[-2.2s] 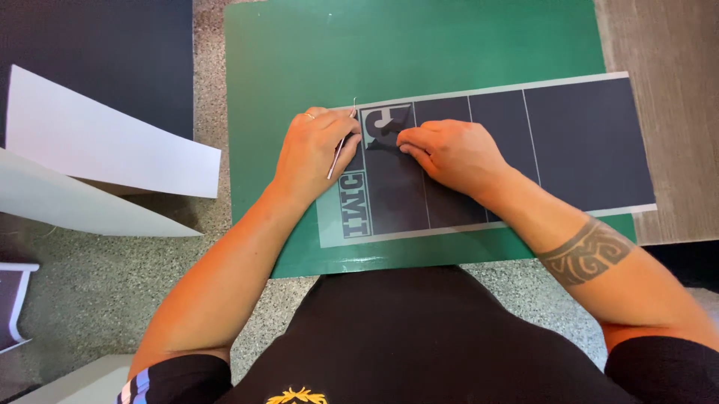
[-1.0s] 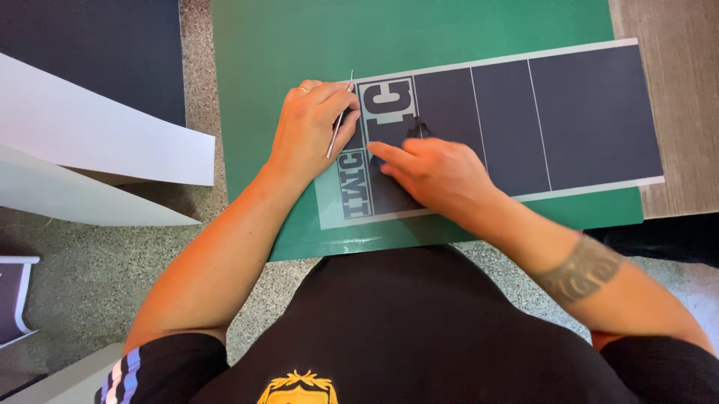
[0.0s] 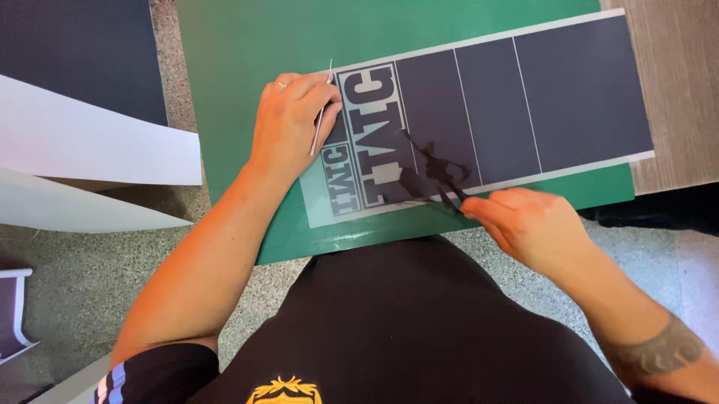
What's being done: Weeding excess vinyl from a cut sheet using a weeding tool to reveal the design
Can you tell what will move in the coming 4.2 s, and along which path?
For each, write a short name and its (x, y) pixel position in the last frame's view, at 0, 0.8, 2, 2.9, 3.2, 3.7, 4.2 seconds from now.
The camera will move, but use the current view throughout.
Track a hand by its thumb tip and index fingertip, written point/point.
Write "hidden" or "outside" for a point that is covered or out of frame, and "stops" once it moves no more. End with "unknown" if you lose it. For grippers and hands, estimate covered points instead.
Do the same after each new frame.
metal weeding pick: (321, 114) (320, 114) (355, 88) (357, 94) (354, 91) (361, 94) (364, 78)
black excess vinyl strip: (436, 176) (517, 193) hidden hidden hidden hidden hidden
black excess vinyl strip: (438, 121) (438, 121) (438, 121) (438, 121) (438, 121) (426, 113) (428, 103)
left hand: (335, 101)/(334, 105) (332, 101)/(332, 106) (371, 80)/(370, 80) (373, 80)/(376, 82) (372, 81)/(371, 81) (374, 79)/(375, 75) (376, 66)/(384, 59)
right hand: (479, 211)/(472, 211) (576, 191)/(578, 194) (422, 122)/(422, 96) (429, 91)/(421, 76) (420, 93)/(413, 59) (405, 67)/(407, 66) (441, 112)/(442, 109)

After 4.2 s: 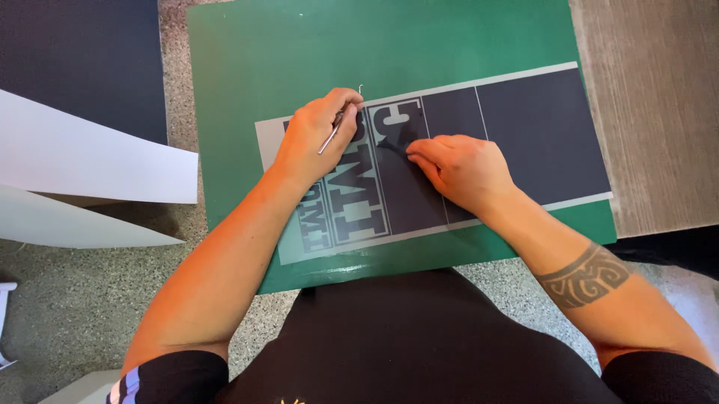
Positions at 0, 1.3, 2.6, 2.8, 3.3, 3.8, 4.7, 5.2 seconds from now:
metal weeding pick: (339, 122) (339, 124) (345, 125) (343, 131) (344, 128) (407, 126) (402, 130) (403, 134)
black excess vinyl strip: (402, 146) (453, 211) (592, 212) (579, 227) (621, 244) hidden hidden hidden
left hand: (350, 112)/(359, 105) (349, 114)/(360, 112) (356, 116)/(368, 113) (358, 122)/(371, 113) (361, 112)/(372, 105) (425, 116)/(430, 118) (416, 122)/(418, 123) (418, 127)/(421, 125)
right hand: (416, 154)/(417, 150) (517, 247)/(511, 240) (703, 177)/(674, 173) (573, 239)/(578, 218) (668, 234)/(645, 245) (586, 326)/(539, 317) (441, 115)/(443, 101) (440, 115)/(440, 90)

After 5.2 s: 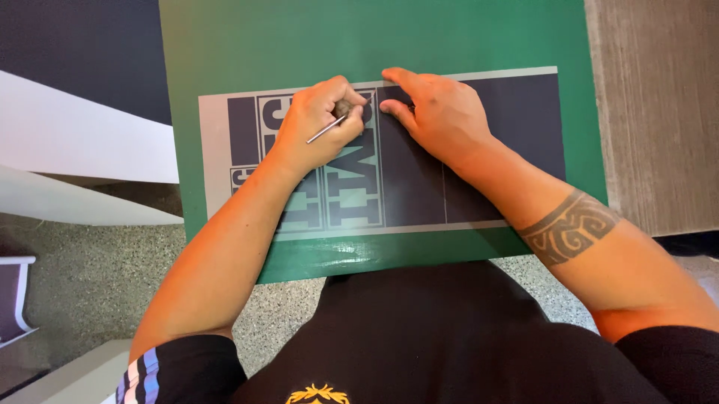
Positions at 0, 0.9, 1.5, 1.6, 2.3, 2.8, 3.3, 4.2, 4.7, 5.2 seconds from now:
metal weeding pick: (339, 121) (342, 120) (343, 109) (343, 109) (343, 107) (344, 110) (342, 112) (343, 112) (336, 115) (403, 119)
bunch of black excess vinyl scraps: hidden hidden (400, 106) (408, 116) (427, 182) (445, 176) (483, 200) (542, 261) (584, 213) (641, 219)
left hand: (356, 114)/(359, 112) (361, 111)/(362, 106) (355, 100)/(366, 91) (354, 97)/(365, 90) (353, 94)/(360, 97) (354, 98)/(362, 98) (353, 100)/(361, 100) (355, 101)/(361, 101) (351, 101)/(356, 97) (421, 111)/(424, 113)
right hand: (384, 102)/(388, 76) (386, 102)/(386, 81) (402, 108)/(402, 102) (415, 124)/(413, 116) (440, 219)/(438, 215) (503, 176)/(499, 171) (562, 223)/(557, 217) (631, 287)/(621, 287) (551, 236)/(567, 201) (626, 195)/(633, 213)

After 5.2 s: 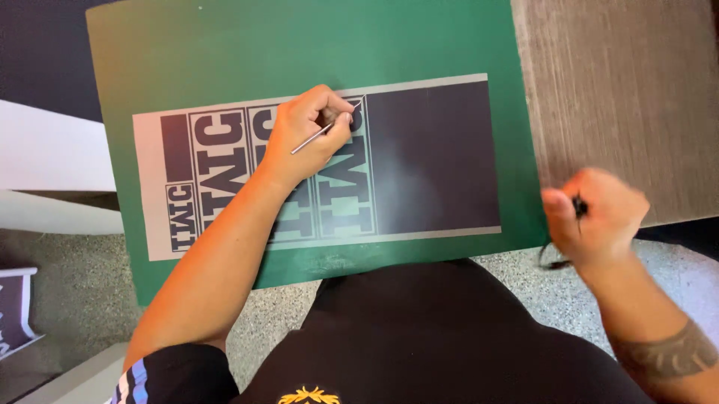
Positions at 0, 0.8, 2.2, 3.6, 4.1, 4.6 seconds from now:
bunch of black excess vinyl scraps: (572, 219) (502, 124) (446, 165) (531, 263) (667, 231) (603, 161)
left hand: (344, 120)/(345, 122) (348, 116)/(353, 115) (349, 108)/(360, 101) (348, 111)/(361, 106) stops
right hand: (552, 195)/(568, 212) (395, 110)/(395, 91) (422, 167)/(419, 161) (562, 294)/(553, 289) outside (625, 101)/(625, 129)

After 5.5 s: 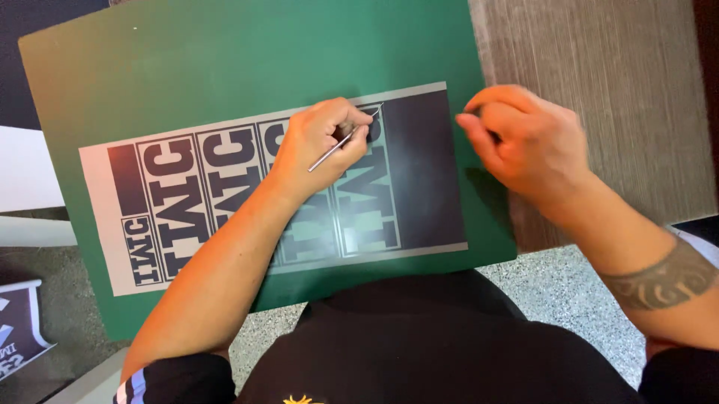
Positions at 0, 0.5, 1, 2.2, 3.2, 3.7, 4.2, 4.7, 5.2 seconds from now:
metal weeding pick: (343, 141) (342, 144) (347, 149) (353, 139) (366, 150) (364, 151) (359, 149) (368, 178) (367, 158)
bunch of black excess vinyl scraps: (490, 126) (520, 120) (477, 122) (489, 153) (460, 167) (459, 178) (449, 169) (490, 163) (455, 203)
left hand: (362, 132)/(363, 131) (362, 128)/(365, 130) (364, 133)/(379, 122) (373, 127)/(390, 113) (392, 144)/(391, 142) (383, 139)/(386, 142) (380, 139)/(386, 142) (391, 163)/(398, 162) (382, 149)/(393, 154)
right hand: (467, 116)/(488, 133) (400, 120)/(401, 98) (419, 129)/(419, 124) (467, 162)/(467, 125) (439, 168)/(450, 164) (440, 183)/(458, 157) (447, 190)/(444, 180) (431, 153)/(431, 144) (442, 232)/(443, 228)

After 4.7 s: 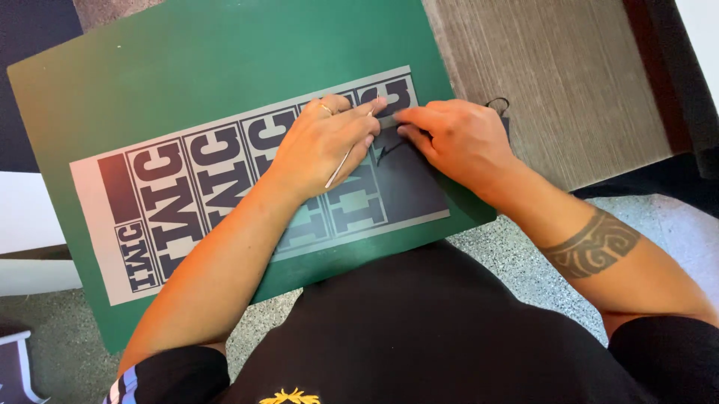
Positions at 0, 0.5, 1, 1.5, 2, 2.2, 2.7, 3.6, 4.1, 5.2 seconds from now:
metal weeding pick: (349, 151) (346, 134) (336, 132) (336, 132) (335, 130) (335, 132) (335, 131) (335, 127) (306, 115) (371, 371)
bunch of black excess vinyl scraps: (461, 129) (434, 171) (473, 158) (491, 189) (479, 221) (452, 213) (461, 206) (483, 223) (576, 289) hidden
left hand: (369, 133)/(376, 134) (359, 124)/(371, 128) (352, 118)/(366, 128) (351, 119)/(365, 128) (351, 118)/(363, 128) (350, 118)/(364, 129) (350, 118)/(364, 127) (351, 115)/(363, 125) (325, 97)/(344, 103) (373, 355)/(381, 346)
right hand: (406, 127)/(405, 120) (426, 200)/(427, 197) (492, 152)/(490, 148) (522, 202)/(521, 199) (495, 239)/(489, 220) (431, 216)/(425, 184) (471, 189)/(456, 189) (462, 226)/(469, 225) (611, 279)/(603, 282) (569, 351)/(522, 336)

